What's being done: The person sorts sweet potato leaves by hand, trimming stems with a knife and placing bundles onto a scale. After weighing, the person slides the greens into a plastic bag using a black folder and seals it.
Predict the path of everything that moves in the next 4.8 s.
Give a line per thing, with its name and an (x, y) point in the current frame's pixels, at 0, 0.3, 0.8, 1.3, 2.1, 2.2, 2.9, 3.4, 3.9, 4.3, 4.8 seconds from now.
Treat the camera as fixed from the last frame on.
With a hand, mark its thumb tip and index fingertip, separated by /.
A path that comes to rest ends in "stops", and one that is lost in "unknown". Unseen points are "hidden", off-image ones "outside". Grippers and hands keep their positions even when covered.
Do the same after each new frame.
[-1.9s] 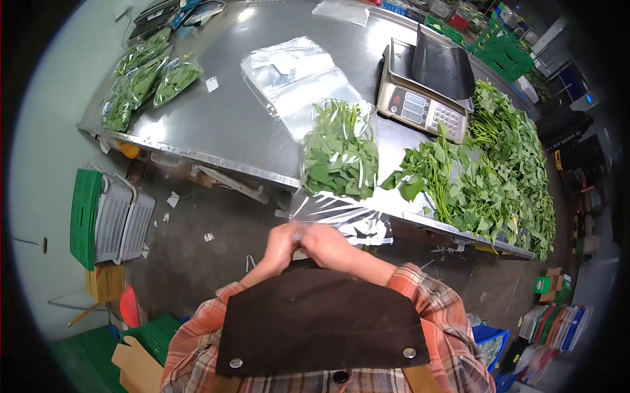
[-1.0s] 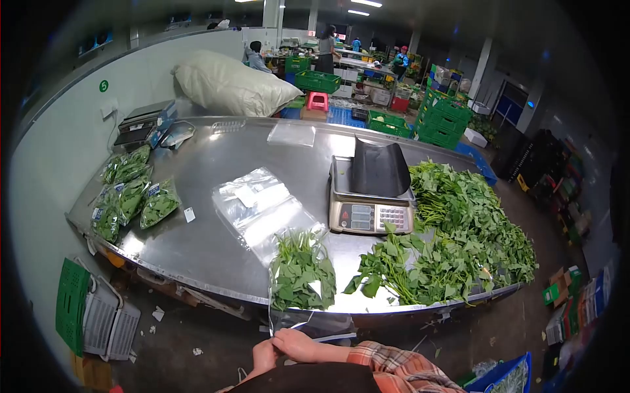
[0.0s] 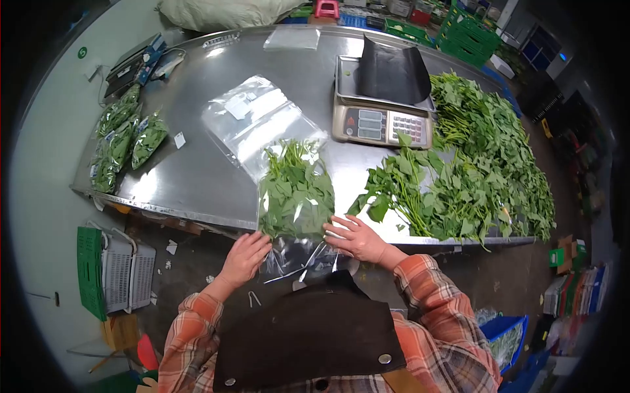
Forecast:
clear plastic bag of greens: (295, 196) (295, 193) (297, 192) (284, 144) hidden hidden hidden hidden hidden hidden hidden
small bunch of sweet potato leaves: (397, 187) (397, 187) (397, 187) (397, 187) (397, 187) (397, 187) (391, 186) (386, 194) (387, 191) (377, 197) (373, 194)
left hand: (264, 257)/(268, 245) (249, 215)/(255, 224) (260, 208)/(256, 187) (263, 177)/(260, 164) (281, 132)/(296, 139) (326, 160)/(339, 172) (412, 203)/(411, 207) (413, 206)/(413, 207) (408, 205)/(412, 211) (406, 204)/(406, 210) (403, 208)/(406, 214)
right hand: (341, 248)/(330, 237) (339, 200)/(336, 222) (336, 203)/(340, 197) (351, 139)/(331, 145) (352, 216)/(343, 225) (373, 225)/(365, 233) (413, 209)/(417, 206) (442, 196)/(437, 199) (415, 223)/(413, 222) (411, 210)/(417, 210) (407, 209)/(408, 207)

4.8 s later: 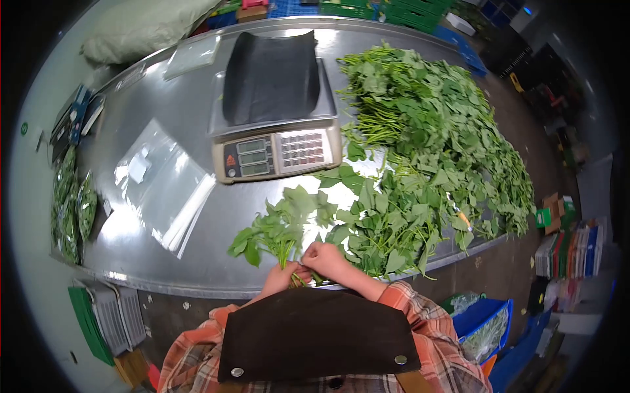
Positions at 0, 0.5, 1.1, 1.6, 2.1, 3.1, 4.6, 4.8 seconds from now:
small bunch of sweet potato leaves: (278, 234) (224, 134) (272, 66) stops
large bunch of sweet potato leaves: hidden hidden hidden (383, 92) (417, 43) (413, 57) (419, 143) (383, 196)
left hand: (296, 263)/(303, 266) (248, 172)/(251, 179) (272, 90)/(256, 82) (313, 198)/(312, 190) (312, 196)/(312, 190) (311, 196)/(312, 189) (428, 189)/(419, 131) (380, 199)/(383, 170)
right hand: (305, 260)/(309, 254) (309, 272)/(306, 268) (344, 233)/(342, 233) (344, 92)/(340, 84) (386, 38)/(392, 38) (402, 50)/(404, 47) (424, 140)/(426, 109) (374, 155)/(394, 128)

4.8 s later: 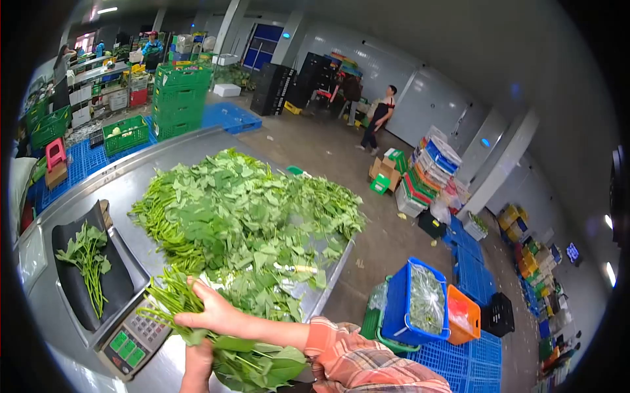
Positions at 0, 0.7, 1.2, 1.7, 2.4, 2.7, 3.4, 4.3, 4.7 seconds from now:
large bunch of sweet potato leaves: (212, 332) outside (241, 382) outside (247, 304) (270, 269) hidden (294, 309) (265, 347)
knife with pale yellow handle: (295, 269) (295, 269) (297, 265) (289, 284) (324, 244) (325, 210) (315, 189) (269, 271) (275, 281)
pile of leaf scraps: (295, 251) (295, 251) (295, 251) (305, 261) (335, 206) (331, 192) (324, 187) stops
left hand: (209, 338)/(201, 310) (202, 383)/(213, 376) (229, 376)/(239, 369) (210, 378)/(221, 372) (254, 281)/(259, 284) (274, 247)/(275, 253) (274, 240)/(274, 246) (291, 290)/(293, 289) (269, 326)/(253, 325)
right hand: (180, 316)/(181, 280) (286, 309)/(286, 304) (299, 275)/(296, 265) (297, 294)/(294, 288) (327, 250)/(325, 244) (326, 215)/(326, 210) (318, 197)/(319, 194) (279, 273)/(274, 266) (280, 283)/(280, 275)

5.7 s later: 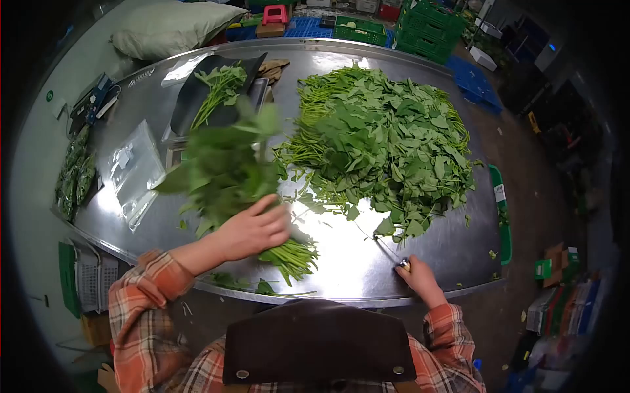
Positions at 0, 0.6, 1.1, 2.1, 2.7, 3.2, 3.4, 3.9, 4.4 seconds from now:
large bunch of sweet potato leaves: (241, 196) (296, 202) (286, 206) (296, 200) stops
knife with pale yellow handle: (394, 256) (406, 267) stops
small bunch of sweet potato leaves: hidden hidden hidden (239, 232) (264, 237) (212, 239) (200, 213) (213, 214) (202, 211)
left hand: (270, 234)/(288, 226) (272, 253)/(275, 249) (298, 245)/(303, 243) (261, 249)/(270, 244) (281, 264)/(283, 266) (233, 254)/(236, 244) (214, 247)/(222, 235) (236, 238)/(248, 233) (225, 230)/(231, 226)
right hand: (397, 270)/(409, 264) (324, 251)/(334, 245) (308, 270)/(314, 262) (303, 252)/(313, 253) (289, 287)/(295, 286) (295, 261)/(300, 252) (297, 249)/(303, 245) (268, 261)/(267, 267) (351, 244)/(349, 243)

